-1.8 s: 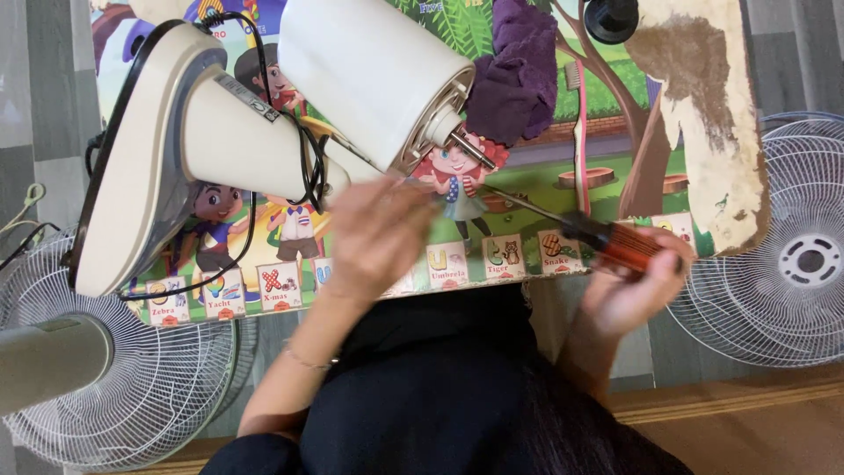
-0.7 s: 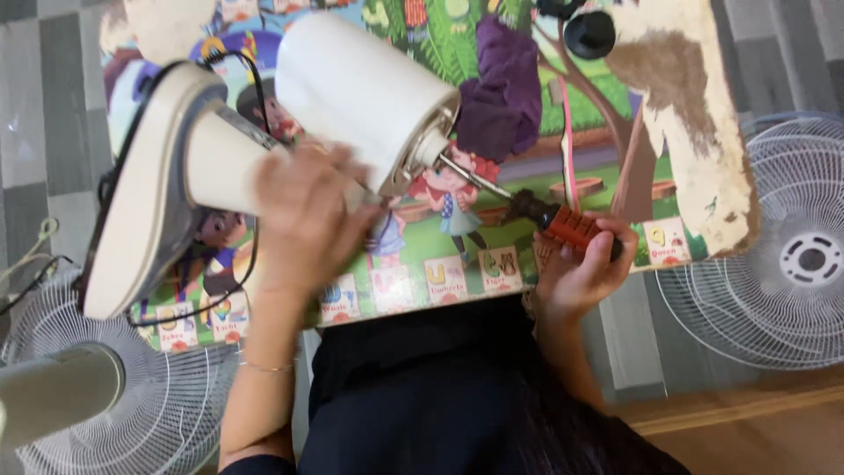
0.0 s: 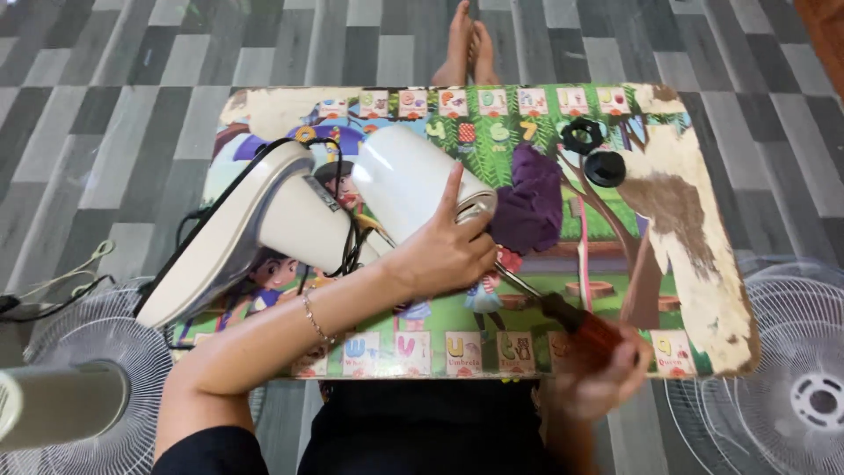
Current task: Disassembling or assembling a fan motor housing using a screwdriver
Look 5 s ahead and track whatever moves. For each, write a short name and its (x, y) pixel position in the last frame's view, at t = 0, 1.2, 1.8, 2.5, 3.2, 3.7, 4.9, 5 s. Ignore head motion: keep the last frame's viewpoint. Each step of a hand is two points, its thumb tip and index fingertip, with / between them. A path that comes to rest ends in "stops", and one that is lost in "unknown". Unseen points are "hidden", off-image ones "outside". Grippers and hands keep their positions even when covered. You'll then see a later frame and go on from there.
white and blue fan body with motor housing: (336, 231) (301, 242) (286, 244) (288, 247) (300, 245) (292, 243) stops
orange and black screwdriver: (571, 318) (642, 273) (574, 222) (533, 254) (444, 244) (510, 248) (500, 194) (497, 194)
left hand: (485, 245)/(483, 240) (449, 208)/(444, 200) (439, 223)/(441, 209) (439, 229)/(440, 211) (439, 228)/(441, 199) (449, 219)/(442, 203) outside outside
right hand: (630, 348)/(621, 334) (724, 255)/(745, 245) (707, 190)/(671, 177) (655, 260)/(633, 193) (508, 288)/(468, 180) (610, 339)/(532, 190) (488, 186)/(530, 114) (484, 188)/(528, 116)

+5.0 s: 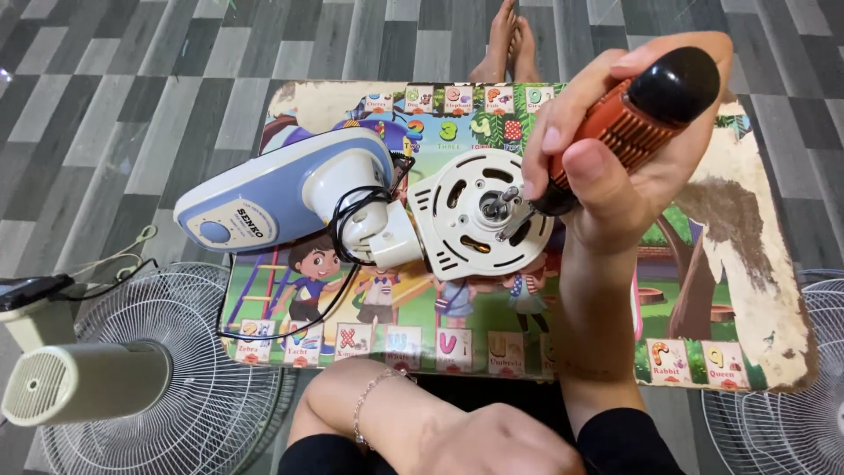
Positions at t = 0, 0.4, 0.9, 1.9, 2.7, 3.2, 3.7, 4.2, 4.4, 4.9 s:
orange and black screwdriver: (593, 152) (587, 141) (571, 132) (584, 144) (613, 180) (584, 144) (590, 141) (576, 161) (606, 151) (607, 157)
left hand: outside outside (613, 437)/(575, 461) (436, 330)/(432, 349) (512, 253)/(517, 189) (508, 251)/(512, 183) (514, 249)/(510, 185) (523, 250)/(513, 177) (520, 250)/(520, 181) (525, 264)/(526, 184)
right hand: (582, 145)/(634, 72) (591, 123)/(617, 49) (643, 105)/(612, 23) (666, 106)/(628, 34) (754, 133)/(624, 14) (634, 147)/(639, 34) (508, 165)/(650, 35) (644, 156)/(643, 29) (697, 133)/(675, 34) (735, 114)/(671, 40)

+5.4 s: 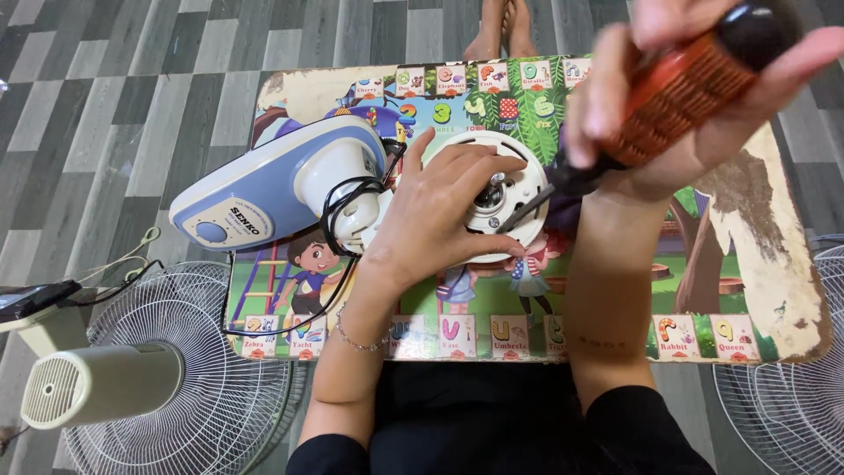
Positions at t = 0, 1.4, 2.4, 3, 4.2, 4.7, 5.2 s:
orange and black screwdriver: (626, 132) (630, 151) (581, 148) (566, 141) (568, 154) (605, 174) (610, 158)
right hand: (833, 59)/(712, 14) (823, 107)/(711, 82) (660, 151)/(632, 47) (586, 178)/(601, 47) (670, 131)/(575, 73) (675, 231)/(676, 93) (753, 77)/(672, 31)

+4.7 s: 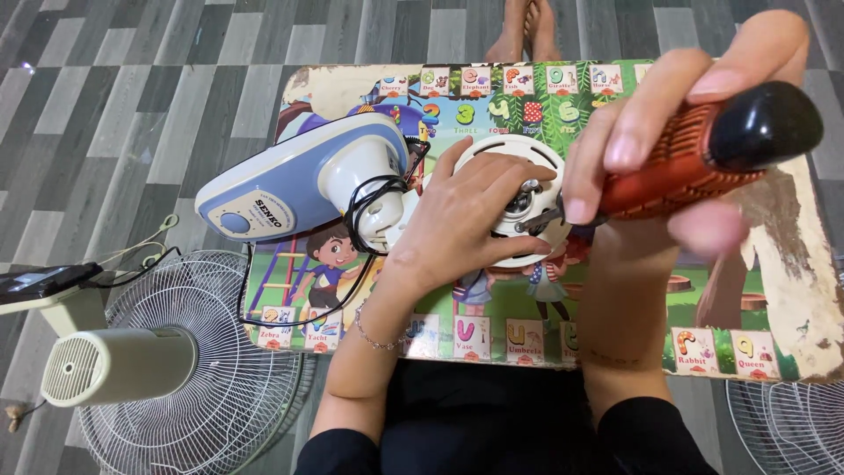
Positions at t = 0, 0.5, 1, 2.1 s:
orange and black screwdriver: (640, 178) (645, 162) (634, 157) (634, 127)
right hand: (712, 238)/(721, 97) (802, 83)/(718, 33) (755, 154)/(677, 66) (730, 122)/(724, 36)

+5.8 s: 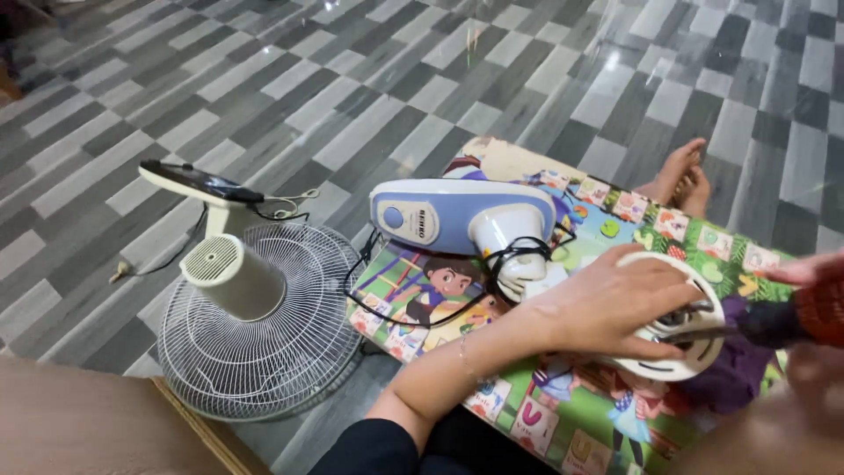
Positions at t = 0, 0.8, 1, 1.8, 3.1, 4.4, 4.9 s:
white and blue fan body with motor housing: (530, 264) (476, 243) (492, 248) (491, 250) (499, 255) (504, 246) (509, 248)
orange and black screwdriver: (785, 321) outside outside outside outside outside outside
left hand: (676, 352)/(694, 295) (663, 314)/(663, 270) (682, 331)/(664, 285) (668, 358)/(649, 317) (666, 366)/(657, 321) (699, 355)/(691, 345) (764, 435)/(744, 436)
right hand: (772, 375)/(783, 270) outside outside outside outside outside unknown

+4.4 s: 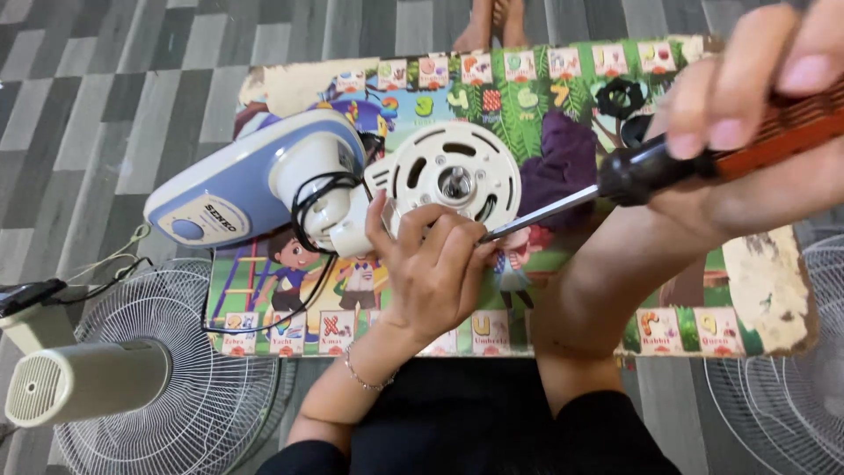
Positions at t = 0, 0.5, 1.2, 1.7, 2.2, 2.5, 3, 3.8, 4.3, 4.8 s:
orange and black screwdriver: (686, 161) (710, 278) (730, 373) (679, 328) (675, 320) (647, 360) (541, 338) (535, 337) (565, 278) hidden
small silver screws: hidden hidden hidden hidden hidden (583, 240) (548, 247) (547, 245) (545, 240) (543, 235)
left hand: (490, 239)/(483, 231) (569, 283)/(565, 287) (567, 298)/(568, 292) (554, 266)/(566, 264) (564, 243)/(570, 234) (580, 234)/(591, 230) (556, 225)/(571, 239) (559, 220)/(583, 237) (554, 220)/(580, 238) (549, 202)/(570, 216)

